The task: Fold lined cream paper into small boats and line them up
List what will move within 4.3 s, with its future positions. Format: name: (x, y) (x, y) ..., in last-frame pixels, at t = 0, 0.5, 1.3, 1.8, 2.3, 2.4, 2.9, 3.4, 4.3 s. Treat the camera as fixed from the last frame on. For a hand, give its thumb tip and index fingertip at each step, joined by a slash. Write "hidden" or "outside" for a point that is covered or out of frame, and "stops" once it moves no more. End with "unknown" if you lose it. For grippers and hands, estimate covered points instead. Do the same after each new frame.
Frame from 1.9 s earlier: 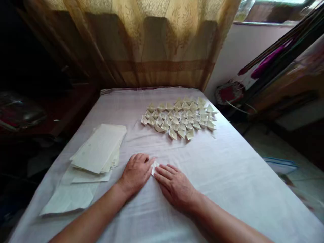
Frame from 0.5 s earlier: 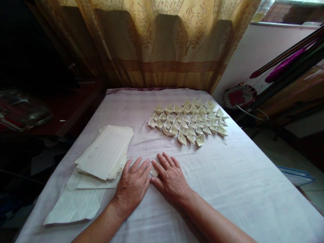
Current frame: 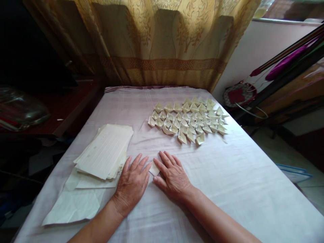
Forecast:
small folded cream paper boat: (154, 169) (156, 167) (157, 167) (161, 171) (155, 173) stops
left hand: (147, 173)/(153, 164) (157, 170)/(159, 161) (158, 174)/(159, 164) (154, 176)/(162, 171) (151, 177)/(152, 177) (150, 176)/(151, 177) (151, 171)/(148, 174) (150, 169)/(148, 172) (150, 170)/(149, 168)
right hand: (154, 178)/(153, 160) (160, 182)/(158, 165) (169, 174)/(164, 165) (165, 175)/(160, 172) (160, 178)/(158, 178) (161, 176)/(159, 177) (161, 169)/(165, 175) stops

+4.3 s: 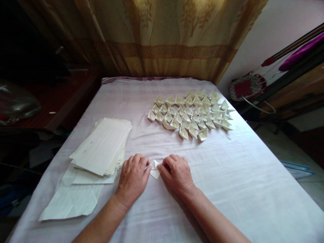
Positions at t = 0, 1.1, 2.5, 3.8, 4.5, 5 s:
small folded cream paper boat: (154, 169) (155, 169) (164, 161) (159, 166) stops
left hand: (149, 166)/(148, 165) (154, 185)/(157, 167) (161, 161)/(159, 161) (154, 166)/(152, 169) (156, 164)/(152, 166) (153, 166)/(153, 167)
right hand: (160, 164)/(164, 169) (162, 164)/(163, 167) (165, 164)/(163, 162) (165, 164)/(168, 170) (165, 165)/(167, 169) (162, 164)/(164, 167)

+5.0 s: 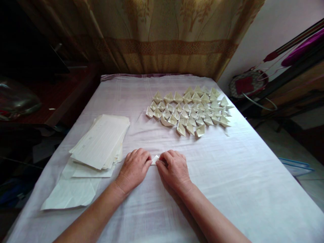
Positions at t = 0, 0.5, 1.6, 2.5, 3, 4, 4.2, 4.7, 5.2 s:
small folded cream paper boat: (155, 160) (155, 160) (157, 161) (159, 160) (152, 151) (148, 146) stops
left hand: (150, 161)/(150, 162) (148, 162)/(149, 161) (156, 156)/(150, 158) (154, 165)/(158, 160) (151, 152)/(151, 151) (147, 147)/(149, 149) (147, 146)/(149, 150) (145, 145)/(147, 148) (144, 146)/(146, 148)
right hand: (159, 159)/(160, 162) (159, 160)/(161, 162) (161, 162)/(164, 164) (165, 163)/(162, 162) (158, 151)/(158, 155) (152, 145)/(152, 149) stops

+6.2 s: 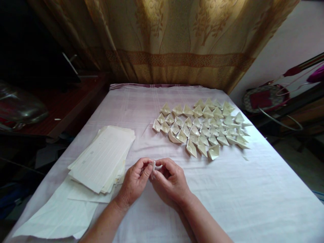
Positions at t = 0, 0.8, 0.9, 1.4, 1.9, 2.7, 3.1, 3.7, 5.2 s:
small folded cream paper boat: (155, 166) (156, 166) (157, 166) (157, 168) (156, 171) (156, 172) stops
left hand: (152, 165)/(153, 164) (152, 168)/(153, 162) (152, 168)/(154, 163) (150, 170)/(155, 167) (148, 173)/(154, 169) (143, 183)/(156, 173) (142, 188)/(155, 180) (148, 186)/(155, 183) (149, 175)/(151, 172)
right hand: (155, 171)/(154, 167) (163, 167)/(157, 165) (164, 167)/(157, 164) (165, 171)/(157, 168) (161, 176)/(157, 173) (156, 175)/(158, 179) (158, 175)/(158, 177) (162, 178)/(157, 173) (160, 187)/(153, 179)

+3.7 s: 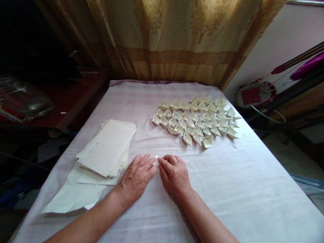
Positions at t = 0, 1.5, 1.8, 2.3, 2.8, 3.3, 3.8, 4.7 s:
small folded cream paper boat: (156, 161) (156, 161) (155, 161) (160, 148) (160, 148) (161, 149) (160, 149) (159, 146)
left hand: (150, 171)/(155, 169) (150, 162)/(152, 160) (153, 162)/(153, 159) (159, 149)/(160, 149) (159, 146)/(161, 146) (159, 147)/(160, 149) (159, 147)/(160, 149) (152, 144)/(151, 146)
right hand: (161, 164)/(157, 160) (160, 171)/(154, 165) (162, 169)/(156, 168) (162, 149)/(158, 150) (164, 147)/(161, 149) (163, 148)/(161, 149) (164, 147)/(162, 151) (171, 144)/(170, 148)

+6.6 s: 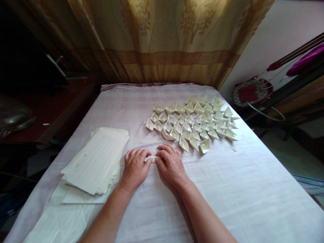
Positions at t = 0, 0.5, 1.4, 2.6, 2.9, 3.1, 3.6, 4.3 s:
small folded cream paper boat: (152, 159) (152, 160) (151, 159) (153, 163) (152, 162) (150, 161) (146, 166) (149, 168)
left hand: (150, 158)/(150, 157) (150, 158)/(150, 159) (145, 162)/(147, 158) (146, 164)/(149, 161) (147, 165)/(147, 157) (149, 167)/(149, 164) (145, 167)/(148, 161) (148, 170)/(152, 168)
right hand: (157, 158)/(155, 157) (157, 158)/(155, 159) (158, 159)/(156, 159) (161, 165)/(157, 161) (159, 162)/(157, 164) (158, 163)/(154, 164) (155, 168)/(151, 170) (154, 170)/(155, 174)

